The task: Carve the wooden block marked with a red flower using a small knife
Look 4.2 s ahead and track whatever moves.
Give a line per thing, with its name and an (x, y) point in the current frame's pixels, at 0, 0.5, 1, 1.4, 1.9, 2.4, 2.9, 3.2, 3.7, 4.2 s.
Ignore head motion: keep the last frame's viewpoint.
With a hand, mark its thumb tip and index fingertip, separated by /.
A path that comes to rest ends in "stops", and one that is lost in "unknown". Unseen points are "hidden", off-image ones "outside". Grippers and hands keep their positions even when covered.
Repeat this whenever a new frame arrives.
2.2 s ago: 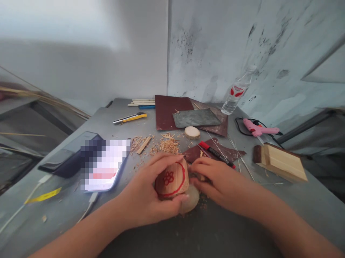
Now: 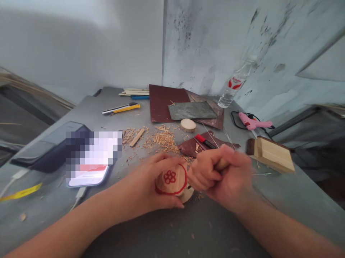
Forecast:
small wooden-handled carving knife: (218, 167) (222, 171) (226, 178) (218, 190) (216, 164) (224, 187) (209, 170) (225, 177) (214, 165) (219, 178)
left hand: (184, 203)/(187, 165) (183, 203)/(187, 164) (184, 202)/(187, 164) (185, 202)/(184, 162) (173, 200)/(183, 159) (174, 198)/(181, 160) (182, 195)/(179, 162) (182, 195)/(177, 160) (179, 204)/(178, 159) (178, 197)/(177, 153)
right hand: (220, 142)/(225, 179) (223, 151)/(222, 186) (229, 153)/(229, 192) (222, 165)/(217, 204) (215, 139)/(218, 176) (229, 162)/(224, 202) (210, 144)/(211, 184) (236, 147)/(228, 191) (214, 140)/(213, 177) (228, 153)/(221, 194)

